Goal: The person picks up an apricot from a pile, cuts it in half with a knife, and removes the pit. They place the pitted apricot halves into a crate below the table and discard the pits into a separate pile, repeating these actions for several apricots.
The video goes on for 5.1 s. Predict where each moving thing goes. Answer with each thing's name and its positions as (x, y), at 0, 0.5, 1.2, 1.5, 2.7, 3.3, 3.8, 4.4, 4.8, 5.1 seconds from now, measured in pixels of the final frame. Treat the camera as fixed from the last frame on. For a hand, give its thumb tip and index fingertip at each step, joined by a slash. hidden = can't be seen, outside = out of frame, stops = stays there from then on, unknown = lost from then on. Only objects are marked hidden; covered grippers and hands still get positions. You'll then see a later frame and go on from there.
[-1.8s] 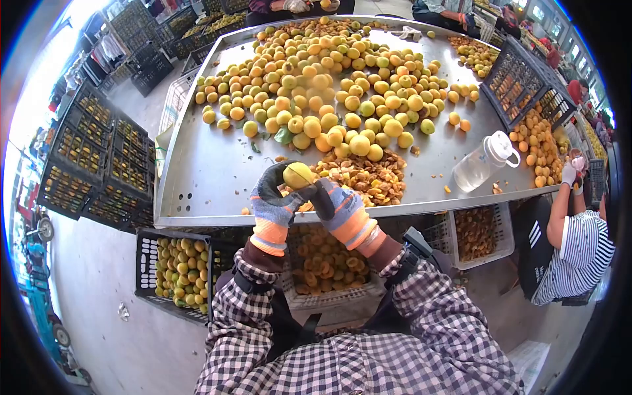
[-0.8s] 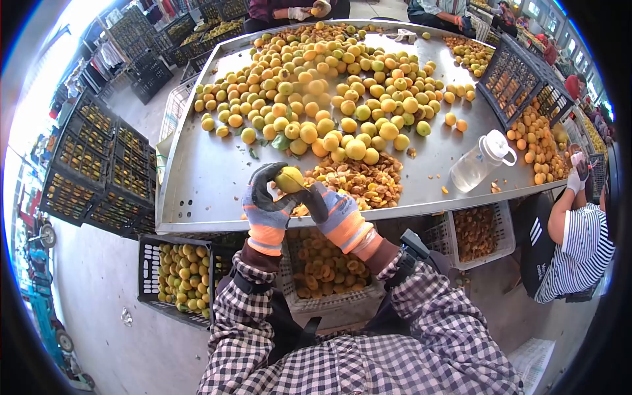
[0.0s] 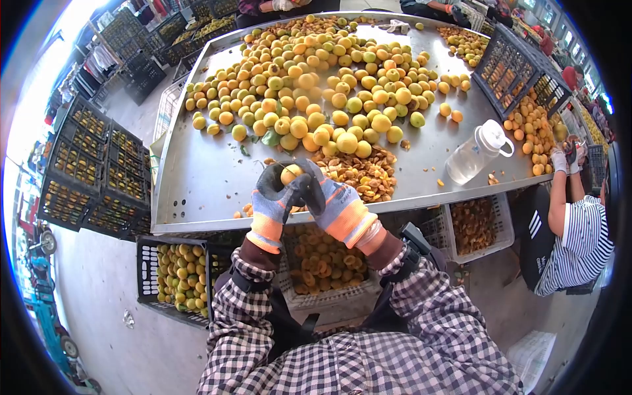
curved knife with red handle: hidden hidden (336, 154) (305, 209) (386, 131) (380, 129) (375, 137) (398, 122) (314, 166) (314, 161)
yellow apricot: (291, 176) (295, 185) (288, 213) (273, 194) (316, 197) (322, 197) (325, 194) (318, 190) (311, 194) (319, 199)
apricot half: hidden hidden (336, 160) (307, 220) hidden hidden hidden hidden hidden hidden
left hand: (304, 178)/(299, 170) (304, 194)/(297, 175) (297, 214)/(300, 185) (276, 199)/(282, 175) (327, 200)/(327, 182) (338, 200)/(334, 185) (336, 198)/(336, 182) (319, 171)/(315, 182) (288, 152)/(318, 163) (304, 170)/(332, 185)
right hand: (309, 200)/(307, 166) (296, 204)/(292, 169) (324, 183)/(322, 153) (320, 233)/(296, 195) (362, 127)/(355, 120) (365, 130)/(350, 124) (366, 130)/(357, 134) (387, 116)/(378, 115) (303, 179)/(302, 158) (312, 167)/(313, 151)

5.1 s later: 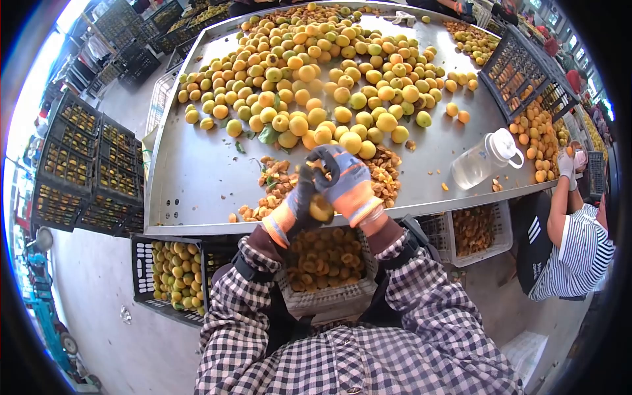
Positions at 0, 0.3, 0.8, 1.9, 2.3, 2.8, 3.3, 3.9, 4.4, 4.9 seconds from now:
curved knife with red handle: (316, 166) hidden hidden (308, 182) (303, 185) hidden hidden hidden hidden hidden
yellow apricot: (351, 142) (351, 142) (346, 140) (281, 176) (278, 181) (280, 185) (288, 188) (299, 185) (297, 184) (301, 177)
left hand: (305, 177)/(335, 192) (338, 237)/(347, 227) (314, 195)/(316, 174) (299, 192)/(290, 156) (291, 197)/(288, 162) (279, 195)/(287, 167) (287, 192)/(301, 173) (289, 193)/(304, 173) (290, 192)/(313, 179) (293, 174)/(309, 177)
right hand: (314, 173)/(315, 156) (344, 154)/(350, 144) (344, 147)/(352, 131) (325, 197)/(318, 184) (314, 204)/(310, 192) (314, 221)/(305, 193) (308, 214)/(304, 185) (313, 213)/(312, 195) (308, 214)/(307, 200) (308, 208)/(311, 193)

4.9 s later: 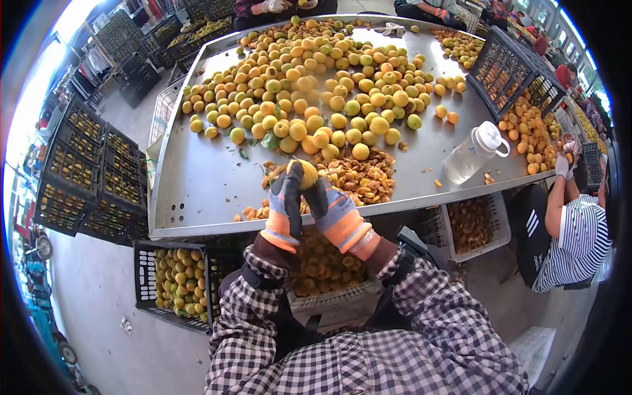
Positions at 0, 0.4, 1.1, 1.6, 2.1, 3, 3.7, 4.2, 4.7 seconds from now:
curved knife with red handle: hidden hidden hidden (311, 184) (336, 163) (401, 135) (391, 128) (369, 131) (376, 124)
yellow apricot: (302, 174) (302, 172) (305, 176) (303, 181) (305, 185) (319, 193) (330, 193) (331, 196) (332, 198)
left hand: (294, 169)/(309, 173) (292, 165)/(310, 170) (306, 175)/(307, 166) (314, 184)/(307, 171) (306, 186)/(311, 169) (326, 203)/(328, 180) (346, 201)/(339, 176) (344, 209)/(348, 182) (339, 195)/(325, 176)
right hand: (309, 203)/(311, 189) (304, 201)/(308, 188) (319, 198)/(321, 167) (311, 201)/(303, 180) (328, 183)/(329, 154) (383, 130)/(374, 128) (360, 136)/(355, 125) (356, 138)/(345, 135) (363, 128)/(349, 128)

